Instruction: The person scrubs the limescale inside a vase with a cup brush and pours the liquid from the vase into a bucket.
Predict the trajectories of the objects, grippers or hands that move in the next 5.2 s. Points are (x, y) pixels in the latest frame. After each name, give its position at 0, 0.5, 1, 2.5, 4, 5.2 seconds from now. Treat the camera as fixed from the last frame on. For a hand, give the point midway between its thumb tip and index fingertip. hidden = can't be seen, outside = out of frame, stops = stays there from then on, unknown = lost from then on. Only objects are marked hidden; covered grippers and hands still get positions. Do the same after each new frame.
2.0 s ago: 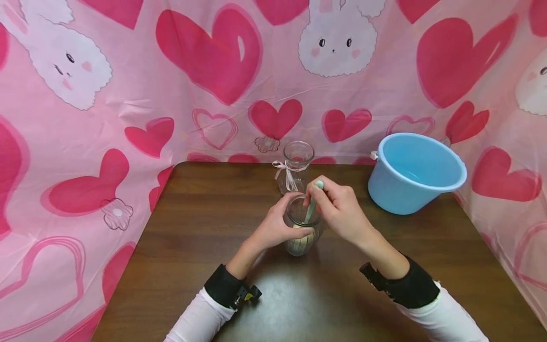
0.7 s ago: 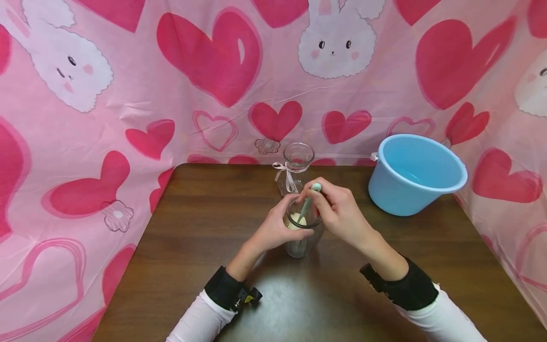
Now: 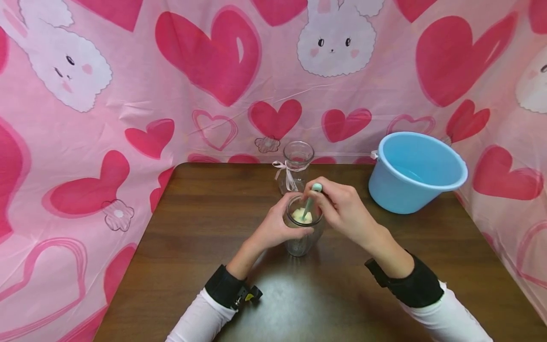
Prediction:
right hand: (302, 199) (308, 200) (305, 201) (308, 195) (311, 185) (296, 196)

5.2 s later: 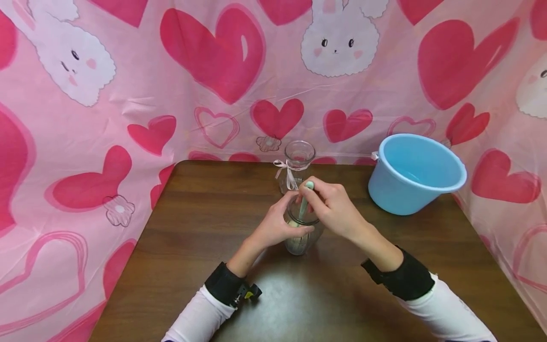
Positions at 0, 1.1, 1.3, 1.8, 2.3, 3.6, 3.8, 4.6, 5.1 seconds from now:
cup brush with green handle and yellow sponge head: (301, 218) (308, 206) (310, 202) (312, 200) (310, 206) (316, 209) (312, 215) (308, 214) (302, 220)
right hand: (298, 195) (318, 176) (325, 169) (325, 174) (310, 188) (310, 184) (308, 187) (309, 185) (298, 200)

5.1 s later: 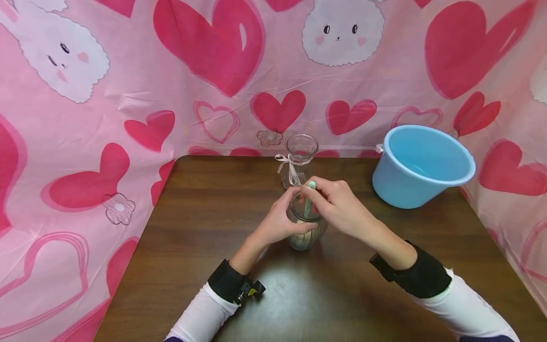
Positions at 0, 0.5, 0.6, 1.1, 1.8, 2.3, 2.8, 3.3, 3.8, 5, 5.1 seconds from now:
cup brush with green handle and yellow sponge head: (306, 216) (308, 214) (305, 216) (312, 197) (325, 184) (327, 191) (325, 192) (320, 196) (310, 204) (323, 197) (324, 197)
right hand: (301, 195) (302, 193) (299, 195) (319, 158) (337, 145) (336, 152) (336, 149) (330, 160) (307, 177) (326, 165) (330, 162)

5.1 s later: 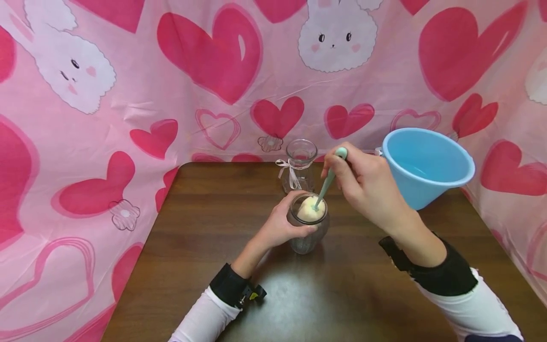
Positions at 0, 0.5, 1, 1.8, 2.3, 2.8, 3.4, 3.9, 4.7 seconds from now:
cup brush with green handle and yellow sponge head: (320, 198) (312, 202) (316, 195) (311, 204) (314, 206) (317, 205) (313, 213) (313, 203) (309, 202)
right hand: (325, 163) (325, 166) (335, 159) (312, 193) (307, 196) (305, 192) (306, 195) (322, 171) (320, 175)

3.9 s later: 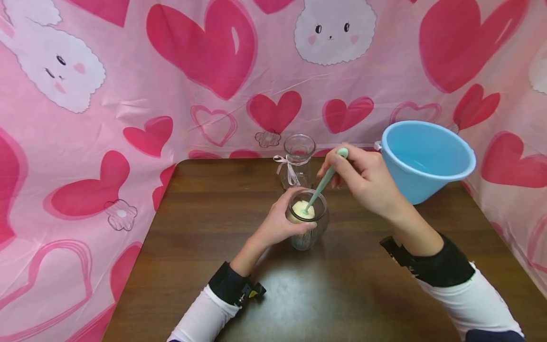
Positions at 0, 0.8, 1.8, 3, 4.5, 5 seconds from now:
cup brush with green handle and yellow sponge head: (311, 201) (305, 193) (313, 216) (424, 223) (420, 293) (450, 321)
left hand: (309, 208) (309, 208) (308, 207) (307, 212) (307, 212) (280, 197)
right hand: (320, 169) (318, 172) (301, 201) (442, 149) (379, 235) (370, 221)

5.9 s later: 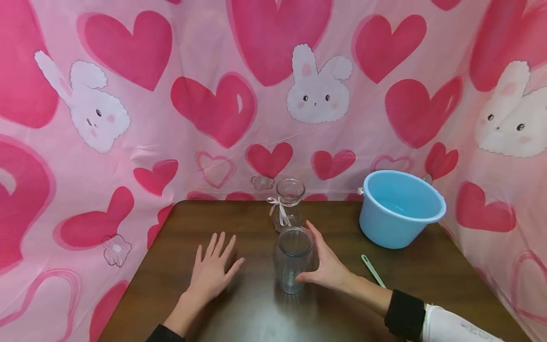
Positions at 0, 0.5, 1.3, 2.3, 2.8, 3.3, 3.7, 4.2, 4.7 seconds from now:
tall ribbed glass vase: (293, 260) (299, 260) (436, 243) (475, 186) (462, 174) (452, 172) (463, 181) (465, 226) (376, 233)
left hand: (234, 251) (239, 253) (245, 255) stops
right hand: (297, 249) (296, 251) (439, 228) (474, 168) (430, 183) (421, 194) (440, 182) (462, 207) (381, 217)

